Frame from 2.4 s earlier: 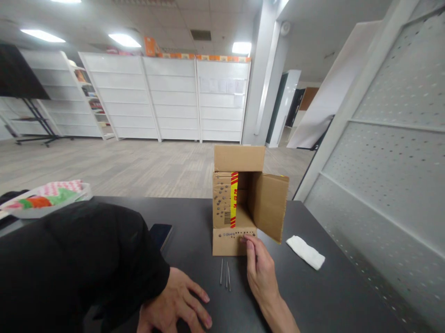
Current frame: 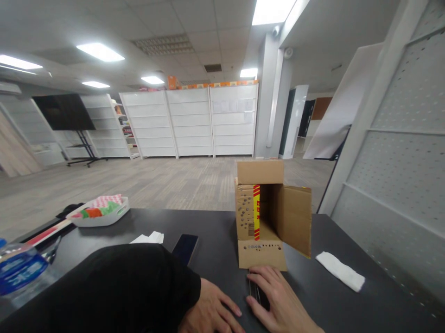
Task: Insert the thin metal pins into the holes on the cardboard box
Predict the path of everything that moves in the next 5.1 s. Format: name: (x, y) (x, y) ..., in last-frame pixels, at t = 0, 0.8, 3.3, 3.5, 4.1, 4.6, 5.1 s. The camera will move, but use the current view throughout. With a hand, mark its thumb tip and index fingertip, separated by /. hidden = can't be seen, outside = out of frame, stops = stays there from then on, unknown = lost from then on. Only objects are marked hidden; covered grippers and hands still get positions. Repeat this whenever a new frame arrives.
thin metal pin: (256, 290) (256, 290) (256, 290) (256, 290) (256, 290) (256, 289) (265, 251)
right hand: (252, 297)/(246, 281) (250, 289)/(245, 283) (269, 250)/(264, 249) (268, 257)/(263, 257) (259, 302)/(251, 286) (258, 295)/(251, 283) (271, 258)/(263, 252)

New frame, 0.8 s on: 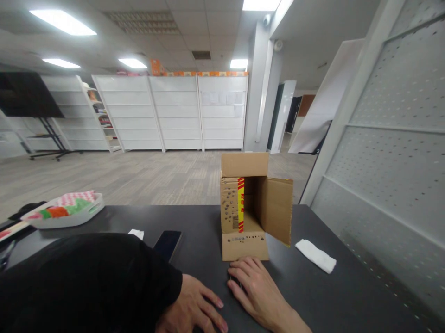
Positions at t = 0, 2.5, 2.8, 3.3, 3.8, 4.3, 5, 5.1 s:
thin metal pin: (238, 280) (238, 280) (238, 280) (238, 280) (237, 281) (248, 243) (251, 236) (251, 237)
right hand: (232, 282)/(227, 277) (251, 242)/(246, 242) (250, 249)/(245, 249) (240, 293)/(233, 278) (239, 287)/(233, 276) (253, 249)/(245, 245) (255, 241)/(250, 237) (254, 241)/(251, 238)

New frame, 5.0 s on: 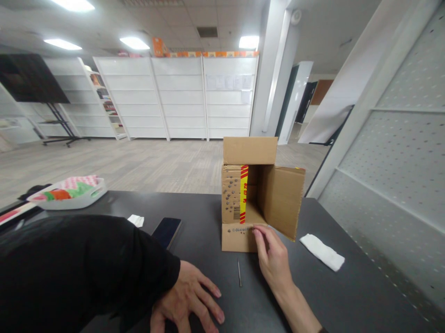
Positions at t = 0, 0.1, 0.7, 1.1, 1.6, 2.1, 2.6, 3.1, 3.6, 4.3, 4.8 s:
thin metal pin: (239, 274) (239, 274) (239, 274) (239, 274) (239, 274) (239, 274) (248, 255) (257, 237) (261, 229) (255, 228) hidden
right hand: (257, 234)/(252, 230) (256, 234)/(252, 231) (256, 237)/(252, 234) (256, 237)/(253, 232) (255, 236)/(251, 233) (252, 274)/(238, 270) (246, 272)/(239, 275) (258, 239)/(257, 240) (262, 233)/(262, 231) (259, 235)/(255, 230) (253, 241)/(247, 236)

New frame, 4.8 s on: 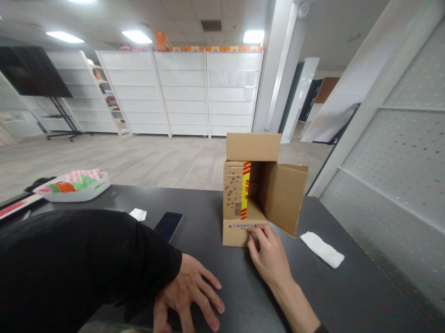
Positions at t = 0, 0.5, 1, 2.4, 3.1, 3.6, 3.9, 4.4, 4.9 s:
right hand: (253, 237)/(247, 232) (239, 229)/(235, 227) (238, 227)/(234, 226) (241, 272)/(234, 276) (239, 273)/(231, 277) (241, 273)/(232, 277) (241, 273)/(232, 275) (244, 237)/(239, 227) (241, 230)/(238, 227)

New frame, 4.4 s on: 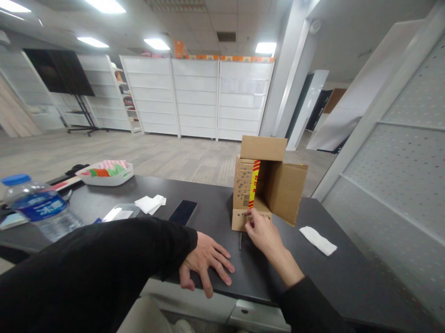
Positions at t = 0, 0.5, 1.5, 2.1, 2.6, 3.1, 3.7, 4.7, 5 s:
thin metal pin: hidden hidden hidden hidden hidden hidden (249, 215) (244, 240) (244, 240)
right hand: (250, 223)/(247, 216) (248, 218)/(245, 215) (252, 252)/(248, 253) (248, 249)/(244, 252) (250, 230)/(246, 229) (250, 219)/(246, 216) (250, 224)/(248, 224) (249, 249)/(246, 251) (249, 250)/(245, 252)

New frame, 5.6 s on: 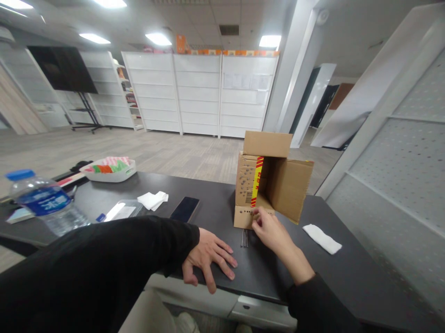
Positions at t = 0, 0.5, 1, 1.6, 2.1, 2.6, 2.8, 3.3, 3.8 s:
thin metal pin: hidden hidden hidden (256, 218) (250, 239) stops
right hand: (256, 224)/(252, 218) (254, 216)/(250, 211) (253, 213)/(251, 212) (260, 225)/(256, 225) (256, 248)/(253, 250) (254, 246)/(251, 248) (253, 246)/(250, 248) (253, 233)/(250, 234) (256, 217)/(252, 212)

